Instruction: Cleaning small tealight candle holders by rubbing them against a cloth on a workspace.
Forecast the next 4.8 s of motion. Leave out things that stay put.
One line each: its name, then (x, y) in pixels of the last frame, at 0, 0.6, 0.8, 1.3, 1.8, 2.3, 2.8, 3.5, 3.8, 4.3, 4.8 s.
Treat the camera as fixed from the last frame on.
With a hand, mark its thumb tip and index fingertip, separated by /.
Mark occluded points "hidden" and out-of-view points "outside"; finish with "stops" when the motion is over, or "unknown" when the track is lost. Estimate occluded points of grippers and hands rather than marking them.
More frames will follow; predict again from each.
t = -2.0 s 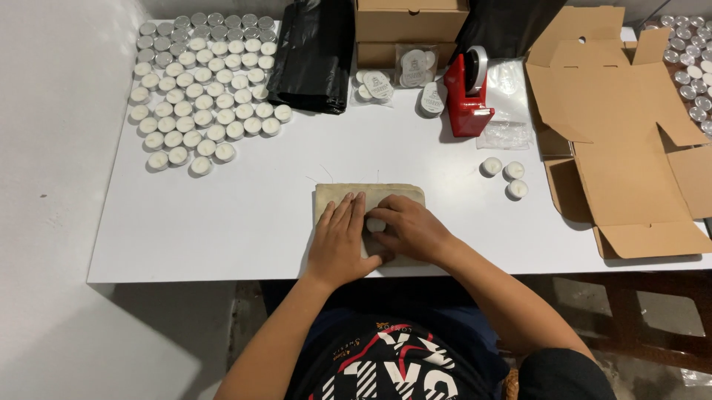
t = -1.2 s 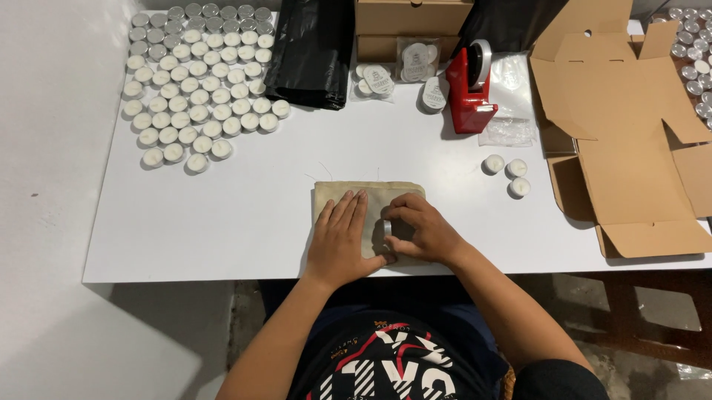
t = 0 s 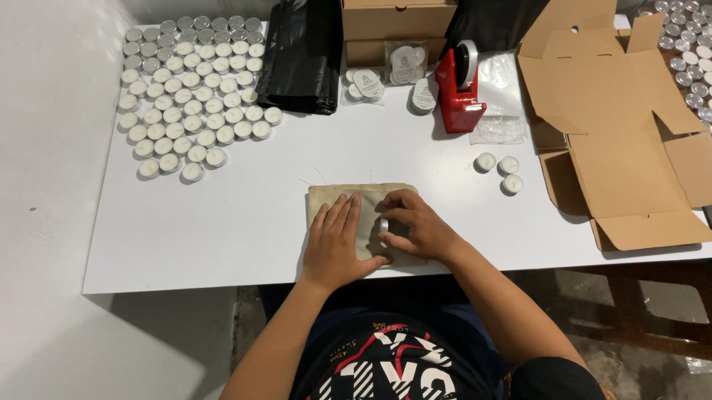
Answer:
right hand: (381, 236)/(382, 218) (381, 234)/(381, 217) (382, 221)/(377, 207) (386, 229)/(383, 208) (386, 232)/(378, 213) (387, 231)/(377, 212) (384, 230)/(378, 212) (374, 227)/(388, 211) (382, 229)/(378, 213) stops

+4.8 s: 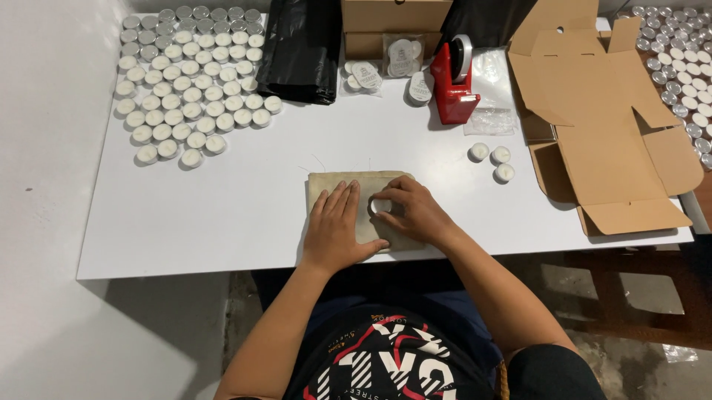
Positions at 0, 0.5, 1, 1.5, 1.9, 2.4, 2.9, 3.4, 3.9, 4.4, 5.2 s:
white tealight candle in metal cup: (382, 206) (381, 204) (381, 203) (379, 203) (379, 201) (377, 201) (376, 198) (374, 196) (373, 194) stops
right hand: (377, 212)/(377, 197) (376, 212)/(376, 196) (376, 211)/(378, 194) (374, 212)/(381, 194) (376, 211)/(375, 192) (373, 212)/(378, 193) (367, 207)/(380, 191) stops

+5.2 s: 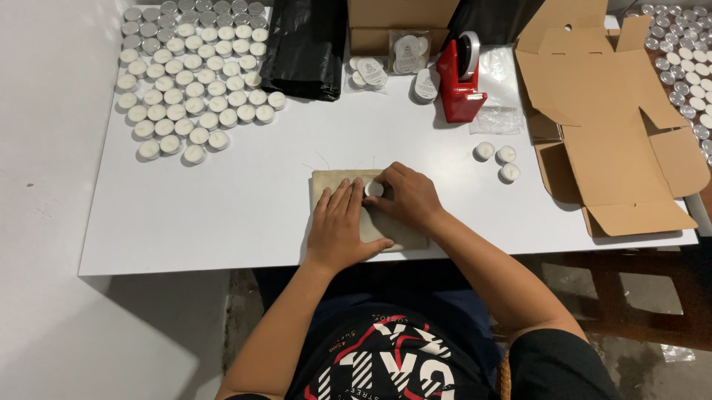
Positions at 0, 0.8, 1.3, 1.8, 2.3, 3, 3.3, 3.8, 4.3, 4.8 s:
white tealight candle in metal cup: (374, 189) (397, 189) (390, 202) (368, 222) (381, 187) (364, 206) (365, 221) (373, 181) (395, 171) (379, 227)
left hand: (392, 248)/(360, 182) (393, 249)/(357, 180) (393, 250)/(358, 180) (384, 245)/(358, 178) (390, 253)/(356, 177) (390, 254)/(347, 171) (379, 248)/(345, 169) (388, 255)/(347, 170) (391, 257)/(349, 170) (387, 252)/(353, 173)
right hand: (370, 200)/(379, 182) (392, 196)/(393, 180) (387, 209)/(384, 192) (363, 234)/(363, 217) (377, 197)/(377, 179) (360, 216)/(356, 198) (358, 228)/(353, 210) (371, 190)/(370, 173) (391, 181)/(391, 165) (375, 236)/(372, 217)

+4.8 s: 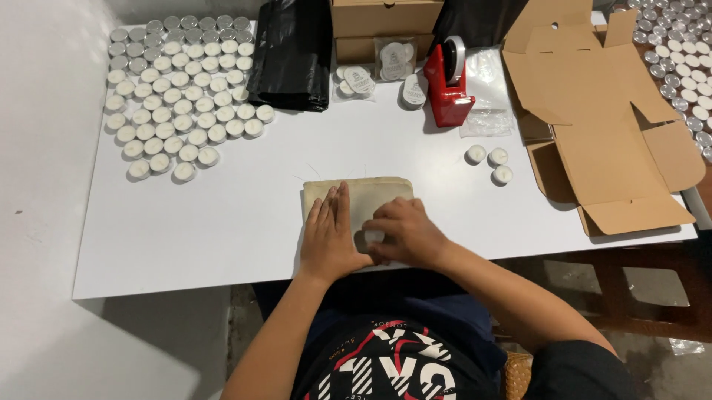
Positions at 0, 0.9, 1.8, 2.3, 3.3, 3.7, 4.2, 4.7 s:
white tealight candle in metal cup: (374, 237) (386, 223) (381, 221) (379, 221) (383, 211) (384, 204) (439, 202) (481, 175)
left hand: (382, 262)/(345, 185) (388, 263)/(353, 195) stops
right hand: (370, 247)/(367, 227) (384, 233)/(379, 214) (377, 229)/(382, 213) (373, 233)/(375, 213) (377, 218)/(377, 200) (384, 205)/(379, 195) (430, 214)/(435, 188) (481, 178)/(482, 173)

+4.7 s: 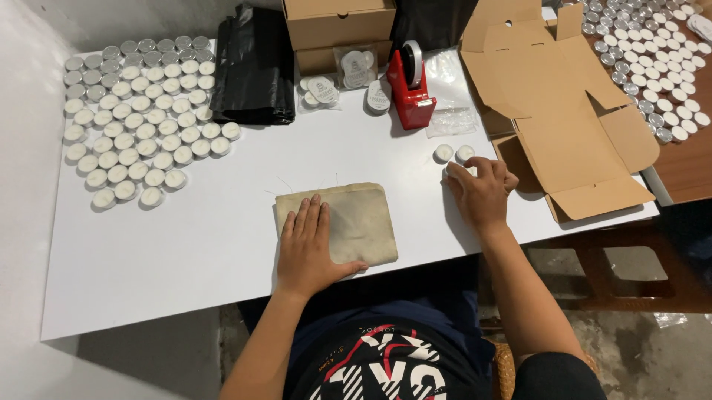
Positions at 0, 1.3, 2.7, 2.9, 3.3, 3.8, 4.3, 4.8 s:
white tealight candle in metal cup: (175, 180) hidden (332, 242) (343, 205) (328, 243) (341, 202) (325, 241) (338, 198)
left hand: (368, 269)/(326, 207) (206, 199)/(202, 194) (340, 267)/(304, 212) (345, 265)/(303, 212) (337, 267)/(303, 210) (346, 266)/(303, 212) (336, 265)/(303, 210) (346, 266)/(303, 212)
right hand: (451, 175)/(452, 170) (358, 243)/(352, 221) (332, 254)/(327, 235) (342, 222)/(338, 202) (330, 255)/(322, 235) (340, 214)/(340, 195) (323, 254)/(319, 233) (336, 208)/(337, 190)

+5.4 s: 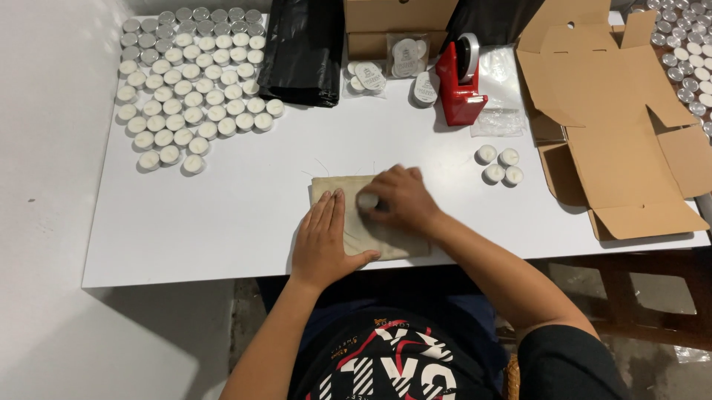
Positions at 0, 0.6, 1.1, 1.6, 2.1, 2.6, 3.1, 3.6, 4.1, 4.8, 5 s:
white tealight candle in metal cup: (368, 201) (355, 225) (379, 183) (355, 238) (390, 182) (379, 217) (391, 187) (389, 208) (395, 211) (388, 223) (398, 196)
right hand: (369, 212)/(364, 191) (353, 237)/(350, 216) (380, 195)/(378, 176) (352, 250)/(348, 233) (389, 195)/(388, 174) (379, 228)/(372, 207) (390, 200)/(388, 179) (392, 223)/(385, 200) (394, 223)/(391, 203) (389, 235)/(381, 214) (398, 209)/(394, 189)

